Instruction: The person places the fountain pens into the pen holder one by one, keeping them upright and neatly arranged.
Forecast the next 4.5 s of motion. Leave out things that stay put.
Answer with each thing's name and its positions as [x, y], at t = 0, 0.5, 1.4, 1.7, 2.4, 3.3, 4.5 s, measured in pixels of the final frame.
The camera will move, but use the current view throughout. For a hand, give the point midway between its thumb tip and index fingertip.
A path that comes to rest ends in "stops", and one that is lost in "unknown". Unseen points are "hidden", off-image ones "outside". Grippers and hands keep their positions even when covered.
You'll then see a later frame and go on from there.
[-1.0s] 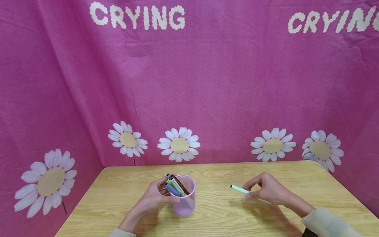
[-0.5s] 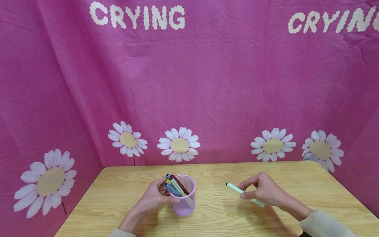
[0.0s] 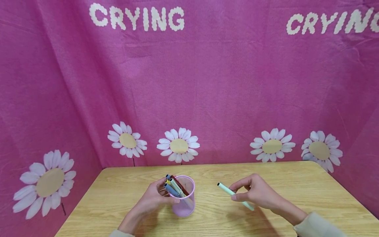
pale green pen: [236, 197] [226, 193] [202, 176] [194, 169] [188, 167] [187, 172] [184, 185]
right hand: [230, 191] [222, 187] [200, 171] [194, 165] [189, 162] [188, 165] [189, 174]

